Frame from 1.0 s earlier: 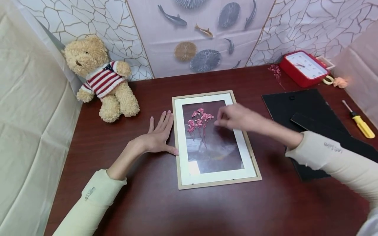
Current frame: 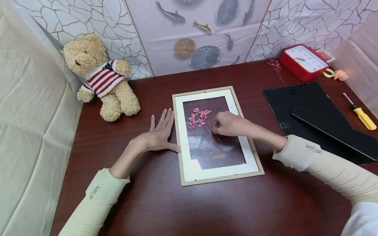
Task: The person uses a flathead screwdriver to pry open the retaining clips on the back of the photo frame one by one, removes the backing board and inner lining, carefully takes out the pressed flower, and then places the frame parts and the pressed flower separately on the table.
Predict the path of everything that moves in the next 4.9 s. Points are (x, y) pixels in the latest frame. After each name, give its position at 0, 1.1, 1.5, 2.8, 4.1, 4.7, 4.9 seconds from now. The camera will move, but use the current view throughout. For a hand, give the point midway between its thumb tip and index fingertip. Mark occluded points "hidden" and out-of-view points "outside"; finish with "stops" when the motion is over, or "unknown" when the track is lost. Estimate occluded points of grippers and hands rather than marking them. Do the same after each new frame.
large pink dried flower sprig: (203, 119) (221, 99) (244, 82) (260, 68) stops
right hand: (219, 132) (234, 112) (253, 95) (270, 76) (199, 132) (211, 128) (208, 130)

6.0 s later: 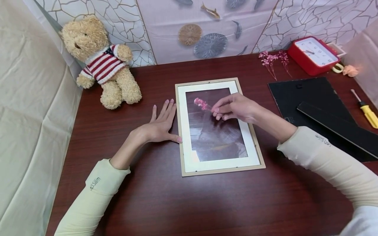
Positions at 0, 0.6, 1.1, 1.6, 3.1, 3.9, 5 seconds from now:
small pink dried flower sprig: (202, 104) (253, 62) (258, 64) stops
white mat border: (216, 124) (216, 124) (216, 124) (216, 124) (206, 121) (211, 117) (286, 119)
wooden photo frame: (216, 124) (216, 124) (216, 124) (216, 124) (206, 125) stops
right hand: (217, 111) (257, 76) (266, 72) (260, 75) (238, 112) (245, 114) (317, 112)

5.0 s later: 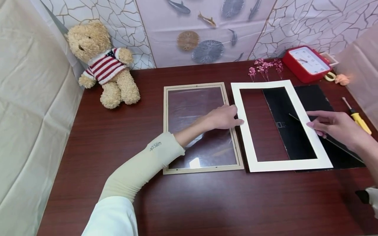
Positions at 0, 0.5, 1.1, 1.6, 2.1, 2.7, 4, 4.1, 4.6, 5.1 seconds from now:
white mat border: (278, 123) (278, 126) (269, 127) stops
clear plastic sheet: (200, 126) (200, 126) (200, 126) (200, 126) (200, 126) (191, 120) (194, 123) stops
left hand: (239, 121) (239, 126) (189, 110) (164, 112) (171, 113) (164, 106) (170, 113) stops
right hand: (309, 117) (307, 120) (280, 110) (230, 111) (228, 111) (227, 113) (231, 120) (232, 120) (230, 120) (234, 121)

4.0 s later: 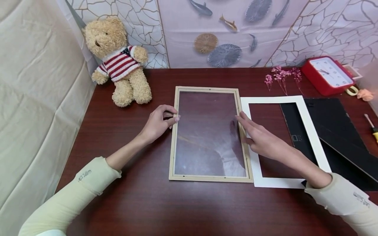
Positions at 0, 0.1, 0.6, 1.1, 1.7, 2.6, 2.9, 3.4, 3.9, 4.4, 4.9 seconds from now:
clear plastic sheet: (209, 132) (209, 132) (209, 132) (209, 131) (209, 131) (189, 132) (186, 132) (169, 138) (135, 157) (118, 155) (115, 151)
left hand: (181, 116) (181, 117) (181, 118) (181, 118) (181, 118) (162, 117) (158, 117) (144, 114) (114, 133) (99, 135) (102, 134)
right hand: (243, 129) (243, 128) (243, 129) (247, 130) (248, 131) (226, 133) (223, 132) (211, 145) (183, 156) (160, 154) (154, 152)

